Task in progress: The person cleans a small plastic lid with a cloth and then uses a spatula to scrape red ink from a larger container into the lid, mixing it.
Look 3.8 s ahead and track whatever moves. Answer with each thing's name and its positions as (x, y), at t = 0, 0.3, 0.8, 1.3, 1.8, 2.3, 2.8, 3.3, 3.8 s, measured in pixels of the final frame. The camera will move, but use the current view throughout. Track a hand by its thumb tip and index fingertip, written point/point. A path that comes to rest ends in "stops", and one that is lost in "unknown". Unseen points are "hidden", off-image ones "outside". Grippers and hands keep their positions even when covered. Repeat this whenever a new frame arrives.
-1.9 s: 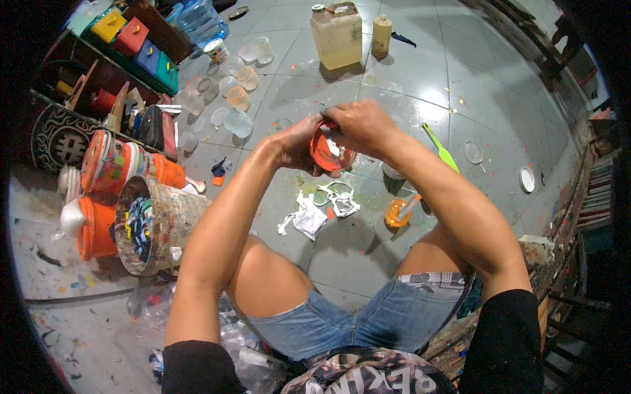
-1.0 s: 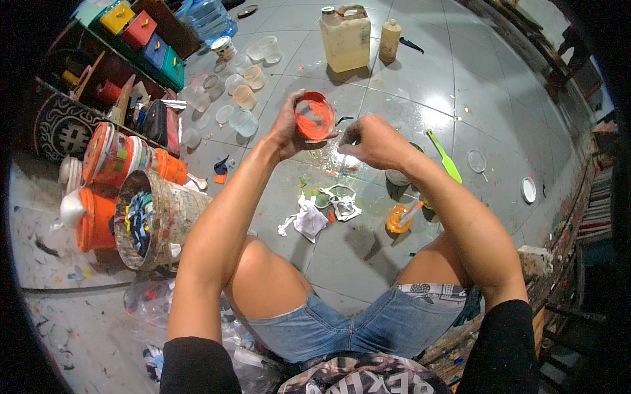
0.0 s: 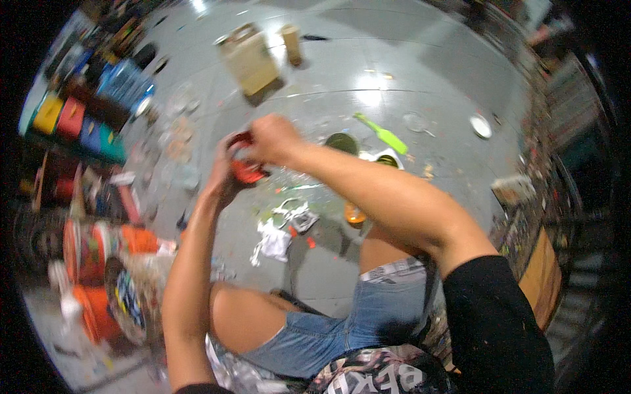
clear plastic lid with red-orange ink: (246, 160) (239, 149) (252, 147) (257, 155) (261, 157) (264, 165) (264, 166) (273, 166) (271, 165)
left hand: (234, 133)/(251, 136) (225, 130)/(244, 129) (239, 123)/(258, 129) (243, 133)/(264, 138) (249, 133)/(271, 143) (251, 140)/(269, 146) (254, 140)/(271, 145) (262, 140)/(278, 143) (254, 134)/(279, 154)
right hand: (252, 154)/(260, 144) (242, 142)/(252, 130) (260, 142)/(264, 129) (261, 149)/(264, 136) (268, 149)/(268, 137) (269, 153)/(267, 143) (268, 156)/(261, 144) (276, 150)/(274, 144) (270, 148)/(263, 139)

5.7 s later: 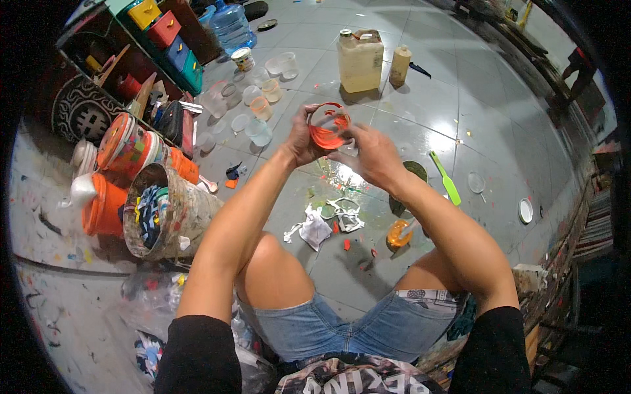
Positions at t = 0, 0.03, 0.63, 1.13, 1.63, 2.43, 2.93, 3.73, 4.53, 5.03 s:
clear plastic lid with red-orange ink: (329, 126) (333, 126) (340, 124) (341, 123) (342, 131) (332, 123) (351, 124) (366, 125) (386, 122) (356, 124)
left hand: (315, 102)/(345, 113) (316, 102)/(346, 112) (322, 104)/(351, 109) (325, 104)/(352, 110) (330, 111)/(356, 120) (329, 109)/(349, 116) (352, 118)/(358, 121) (355, 123)/(358, 122) (393, 127)/(389, 123) (371, 128)/(370, 111)
right hand: (337, 161)/(347, 142) (336, 156)/(345, 134) (336, 151)/(340, 131) (337, 148)/(340, 127) (335, 153)/(337, 123) (327, 148)/(326, 129) (340, 153)/(342, 130) (356, 148)/(355, 131) (372, 145)/(374, 136) (375, 139)/(377, 121)

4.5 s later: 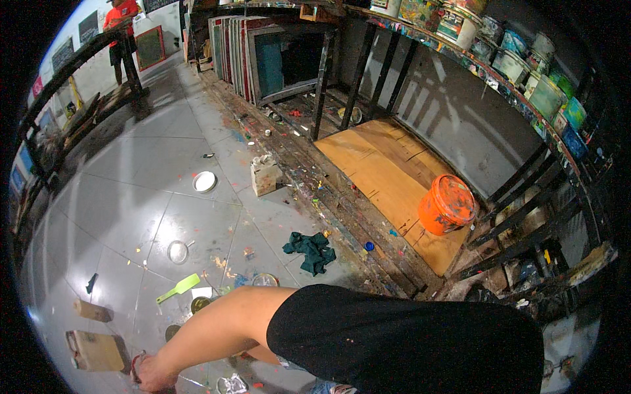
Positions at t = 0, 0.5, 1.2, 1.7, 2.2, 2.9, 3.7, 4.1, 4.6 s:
clear plastic lid with red-orange ink: (139, 366) outside outside outside outside outside outside outside (179, 374)
left hand: (141, 358)/(140, 355) (148, 378)/(135, 374) outside/(141, 389) outside outside outside outside (172, 393)/outside (201, 366)/(178, 369)
right hand: (161, 385)/(153, 383) (155, 389)/(141, 386) outside outside outside outside outside (183, 390)/(169, 384) (229, 51)/(215, 28)

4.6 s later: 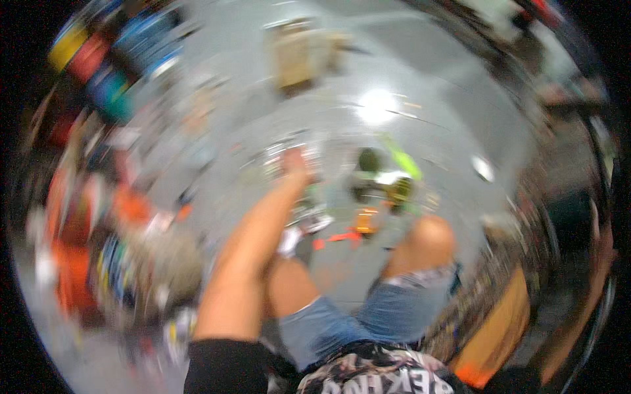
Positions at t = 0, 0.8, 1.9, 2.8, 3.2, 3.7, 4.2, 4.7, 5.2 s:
clear plastic lid with red-orange ink: (297, 160) hidden (274, 156) (200, 131) (210, 181) (210, 183) (219, 188) (229, 191) (220, 176)
long metal ink spatula: hidden hidden hidden (282, 163) (289, 192) (297, 197) (292, 213) stops
left hand: (317, 185)/(302, 158) (286, 174)/(276, 163) (291, 163)/(272, 144) (159, 108)/(213, 92) (171, 165)/(223, 148) (173, 180)/(223, 150) (194, 189)/(230, 150) (206, 195)/(234, 151) (187, 174)/(219, 136)

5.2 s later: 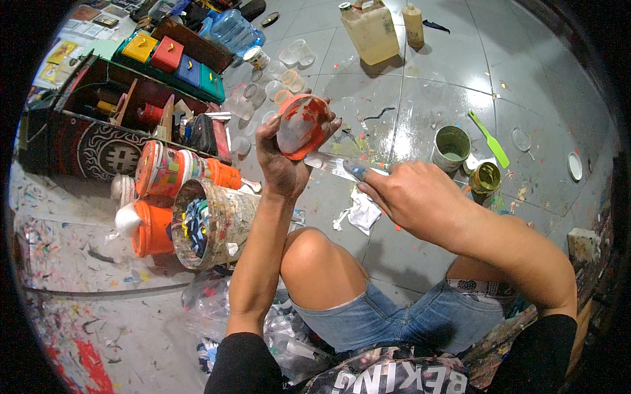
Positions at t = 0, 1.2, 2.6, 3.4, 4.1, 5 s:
clear plastic lid with red-orange ink: (303, 126) (319, 144) (305, 128) (326, 147) (322, 133) (284, 126)
long metal ink spatula: (367, 175) (380, 175) (378, 172) (394, 174) (386, 145) (346, 162)
left hand: (269, 121)/(305, 92) (260, 131)/(336, 118) (262, 118)/(302, 93) (290, 113)/(343, 115) (274, 111)/(324, 105) (275, 135)/(255, 106)
right hand: (369, 189)/(380, 185) (374, 177)/(382, 182) (359, 180)/(379, 178) (371, 186)/(373, 168) (380, 153)/(381, 132) (341, 161)/(347, 169)

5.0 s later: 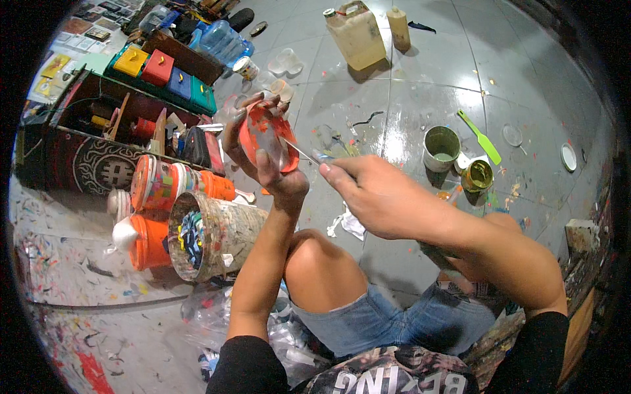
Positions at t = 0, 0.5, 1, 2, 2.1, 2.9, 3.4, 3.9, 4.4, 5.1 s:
clear plastic lid with red-orange ink: (268, 138) (274, 129) (274, 124) (285, 128) (285, 129) (297, 125) (303, 128) (310, 131) (312, 131) (318, 143)
long metal ink spatula: (330, 170) (330, 175) (325, 147) (332, 165) (332, 165) (343, 145) (351, 133) (340, 138) (339, 133) (355, 138)
left hand: (259, 148)/(240, 120) (263, 139)/(249, 111) (243, 123)/(247, 98) (265, 131)/(261, 103) (265, 132)/(261, 104) (303, 114)/(285, 90) (249, 113)/(302, 91) (271, 114)/(304, 91) (276, 116)/(309, 97) (285, 119)/(322, 105)
right hand: (324, 170)/(333, 177) (320, 165)/(327, 179) (317, 150)/(325, 154) (325, 160)/(334, 169) (326, 160)/(335, 169) (328, 145)/(337, 153) (338, 148)/(349, 138) (334, 150)/(344, 143) (336, 148)/(344, 140) (348, 151)/(345, 135)

